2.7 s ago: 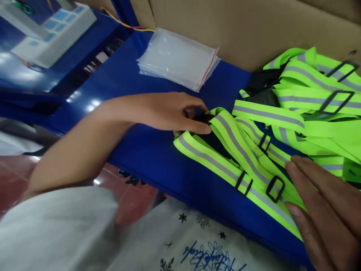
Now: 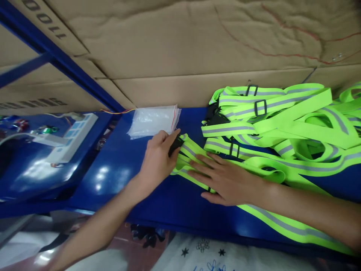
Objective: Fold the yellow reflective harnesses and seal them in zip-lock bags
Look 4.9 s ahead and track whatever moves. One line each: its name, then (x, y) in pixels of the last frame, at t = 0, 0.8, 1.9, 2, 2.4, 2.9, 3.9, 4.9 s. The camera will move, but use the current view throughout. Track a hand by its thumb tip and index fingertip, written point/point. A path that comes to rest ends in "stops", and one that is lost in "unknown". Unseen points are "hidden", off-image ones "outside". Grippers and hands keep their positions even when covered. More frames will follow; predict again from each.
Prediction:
yellow reflective harness: (195, 162) (197, 167) (203, 178) (205, 177) (214, 177) (215, 180) (204, 173) (213, 185)
left hand: (178, 147)/(180, 131) (195, 162)/(190, 139) (196, 164)/(192, 146) (197, 166)/(194, 145) (178, 157)/(186, 139) (186, 174)/(190, 164) (181, 163)/(175, 148) (187, 174)/(192, 161)
right hand: (201, 195)/(188, 173) (199, 197)/(193, 174) (214, 166)/(199, 164) (213, 160)/(197, 156) (194, 142)/(181, 138) (205, 158)/(197, 154) (193, 148)/(176, 142) (203, 158)/(196, 160)

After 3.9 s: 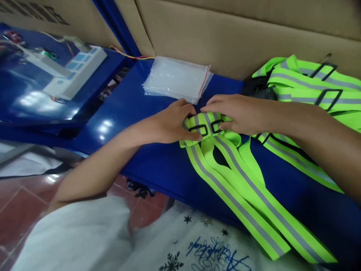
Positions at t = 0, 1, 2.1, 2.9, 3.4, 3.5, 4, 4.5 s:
yellow reflective harness: (223, 157) (237, 172) (239, 168) (218, 160) (214, 164) (215, 164) (214, 151) (220, 143)
left hand: (201, 138)/(195, 120) (208, 152)/(219, 139) (212, 158)/(226, 120) (193, 137)/(222, 128) (195, 147)/(226, 131) (198, 159)/(235, 131) (209, 145)/(209, 114) (211, 135)/(214, 123)
right hand: (217, 126)/(199, 113) (231, 140)/(222, 140) (241, 136)/(241, 127) (224, 158)/(223, 116) (221, 150)/(217, 130) (218, 157)/(217, 133) (224, 149)/(215, 129) (233, 142)/(222, 124)

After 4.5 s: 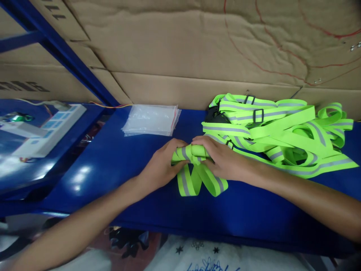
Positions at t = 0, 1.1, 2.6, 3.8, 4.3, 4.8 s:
yellow reflective harness: (195, 164) (196, 173) (204, 187) (206, 184) (205, 190) (201, 190)
clear zip-lock bag: (151, 120) (151, 120) (151, 120) (163, 138) (181, 145) (184, 155)
left hand: (186, 159)/(186, 149) (198, 188)/(196, 160) (207, 202)/(205, 151) (181, 152)/(177, 147) (195, 166)/(191, 171) (181, 156)/(179, 159)
right hand: (205, 160)/(191, 149) (212, 174)/(204, 172) (202, 199)/(190, 178) (209, 193)/(199, 172) (212, 205)/(197, 181) (205, 201)/(193, 180)

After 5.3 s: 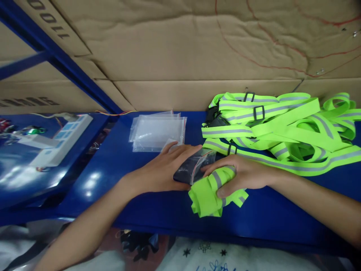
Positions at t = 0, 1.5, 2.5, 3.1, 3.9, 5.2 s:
yellow reflective harness: (213, 190) (224, 156) (220, 160) (210, 169) (210, 181) (196, 171)
clear zip-lock bag: (192, 164) (181, 162) (180, 164) (178, 167) stops
left hand: (191, 187)/(202, 147) (205, 180)/(197, 144) (209, 185)/(203, 145) (208, 196)/(204, 139) (212, 204)/(214, 152) (208, 183)/(213, 153)
right hand: (220, 201)/(204, 179) (221, 155)/(218, 140) (216, 161)/(214, 150) (203, 162)/(202, 158) (210, 175)/(210, 161) (202, 179)/(207, 157)

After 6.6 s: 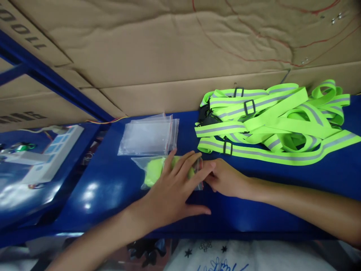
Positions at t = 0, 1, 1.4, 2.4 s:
yellow reflective harness: (168, 172) (177, 165) (177, 165) (201, 220)
clear zip-lock bag: (168, 172) (174, 163) (175, 162) (200, 216)
left hand: (209, 209)/(213, 166) (186, 165)/(191, 145) (184, 159)/(186, 142) (214, 196)/(214, 179)
right hand: (202, 175)/(202, 183) (201, 188)/(191, 172) (198, 202)/(187, 183) (240, 207)/(232, 212)

